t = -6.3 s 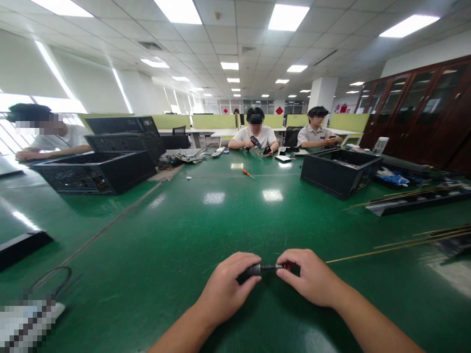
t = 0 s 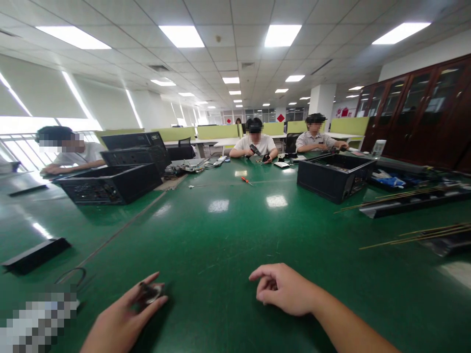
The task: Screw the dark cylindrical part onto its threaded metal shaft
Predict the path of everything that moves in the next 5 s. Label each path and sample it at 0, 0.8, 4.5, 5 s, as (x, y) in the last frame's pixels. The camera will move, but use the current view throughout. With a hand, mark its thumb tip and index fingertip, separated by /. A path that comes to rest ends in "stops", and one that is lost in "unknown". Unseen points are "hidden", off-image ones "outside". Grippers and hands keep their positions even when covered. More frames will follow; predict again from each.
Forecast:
right hand: (261, 298)/(250, 281) (268, 278)/(261, 264) (262, 273)/(260, 271) (258, 277)/(256, 275)

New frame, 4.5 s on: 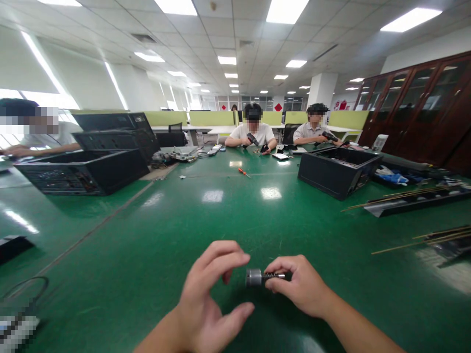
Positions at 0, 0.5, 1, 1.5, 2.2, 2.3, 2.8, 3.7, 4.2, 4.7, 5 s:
dark cylindrical part with silver collar and threaded shaft: (263, 278) (255, 283) (255, 284) (254, 283) (254, 280) (254, 280) (254, 279) (252, 277) (251, 274) stops
left hand: (253, 305)/(247, 260) (252, 294)/(255, 276) (252, 295)/(254, 279) (250, 295)/(253, 278) (249, 291)/(252, 274) (249, 291)/(252, 273) (248, 289)/(251, 272) (247, 287)/(250, 270) (246, 284)/(248, 269) stops
right hand: (267, 286)/(264, 283) (262, 290)/(259, 287) (263, 290)/(260, 289) (263, 289)/(262, 288) (266, 287)/(264, 286) (266, 286)/(264, 285) (267, 284)/(265, 284) (268, 281)/(265, 280) (269, 278)/(267, 278) stops

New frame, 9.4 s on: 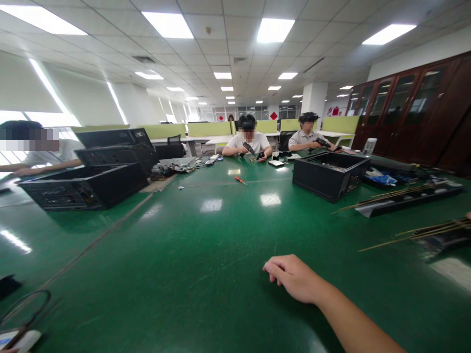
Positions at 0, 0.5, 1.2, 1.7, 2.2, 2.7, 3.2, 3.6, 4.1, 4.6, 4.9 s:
dark cylindrical part with silver collar and threaded shaft: hidden hidden (234, 257) (257, 277) (258, 280) (259, 279) stops
right hand: (266, 265)/(270, 282) (265, 267)/(270, 283) (263, 281)/(259, 267) (268, 292)/(260, 269) (267, 289)/(260, 275) (265, 286)/(261, 282) stops

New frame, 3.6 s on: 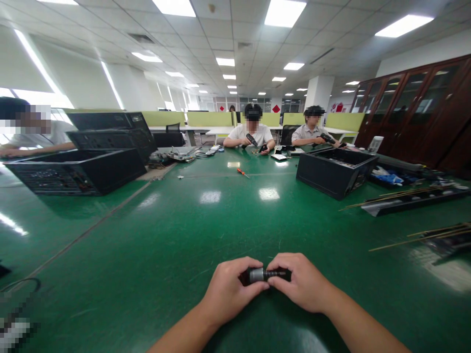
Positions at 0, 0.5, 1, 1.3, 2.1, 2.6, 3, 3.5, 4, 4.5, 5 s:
left hand: (265, 286)/(264, 271) (263, 286)/(263, 270) (262, 285)/(262, 269) (262, 284)/(261, 268) (261, 282)/(260, 265) (261, 281)/(260, 265) (261, 280)/(259, 265) (261, 279)/(259, 263) stops

